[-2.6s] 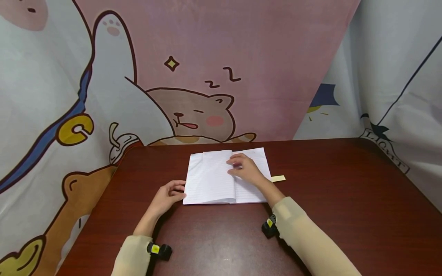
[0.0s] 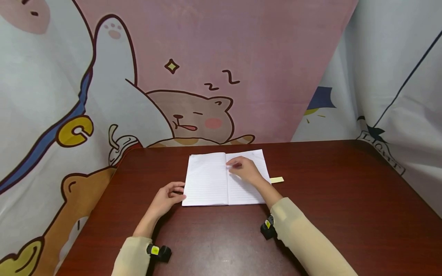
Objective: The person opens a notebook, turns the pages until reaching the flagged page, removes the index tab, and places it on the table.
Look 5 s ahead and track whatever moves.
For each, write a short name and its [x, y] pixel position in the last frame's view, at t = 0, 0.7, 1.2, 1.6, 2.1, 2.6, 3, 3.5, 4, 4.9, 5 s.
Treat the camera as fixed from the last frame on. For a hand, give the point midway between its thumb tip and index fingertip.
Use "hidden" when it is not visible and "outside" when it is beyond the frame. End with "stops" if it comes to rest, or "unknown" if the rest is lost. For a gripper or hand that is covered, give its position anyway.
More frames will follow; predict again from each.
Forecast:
right hand: [233, 168] [244, 161] [250, 159] [254, 158] [258, 156] [261, 154] [265, 154] [269, 156] stops

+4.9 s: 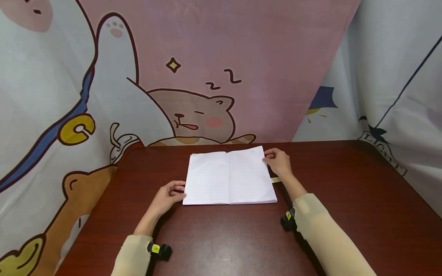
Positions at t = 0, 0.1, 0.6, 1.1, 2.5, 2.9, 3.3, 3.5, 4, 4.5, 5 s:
right hand: [270, 157] [270, 157] [269, 158] [268, 157] [253, 163] [251, 165] [250, 165] [247, 166] [245, 168] [241, 170] [237, 170]

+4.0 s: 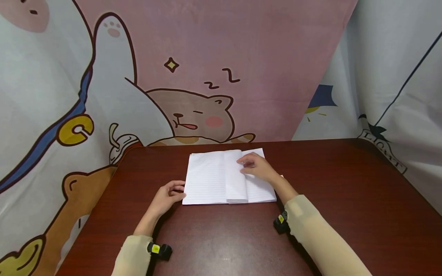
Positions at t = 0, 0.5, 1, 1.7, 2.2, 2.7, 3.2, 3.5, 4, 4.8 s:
right hand: [244, 167] [240, 169] [236, 169] [232, 170] [227, 171] [225, 174] [227, 171] [232, 167] [241, 163] [253, 158]

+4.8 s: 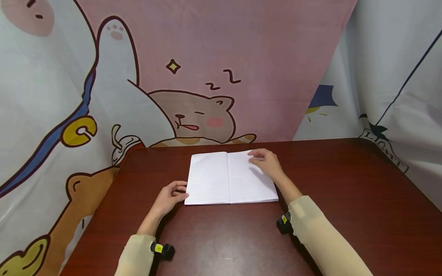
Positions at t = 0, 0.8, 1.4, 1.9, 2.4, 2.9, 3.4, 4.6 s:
right hand: [254, 158] [262, 153] [267, 156] [266, 157] [267, 157] [268, 155] [264, 156] [254, 164]

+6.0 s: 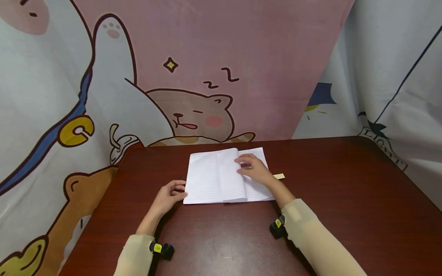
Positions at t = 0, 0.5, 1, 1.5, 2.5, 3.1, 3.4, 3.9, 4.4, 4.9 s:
right hand: [242, 166] [236, 167] [231, 170] [229, 171] [230, 170] [235, 165] [239, 163] [246, 160] [254, 156] [262, 154]

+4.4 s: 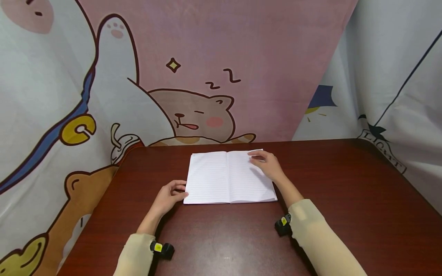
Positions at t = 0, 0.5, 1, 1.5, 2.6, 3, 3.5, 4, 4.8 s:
right hand: [254, 157] [262, 155] [267, 157] [266, 158] [263, 156] [263, 153] [259, 153] [255, 160] [248, 166]

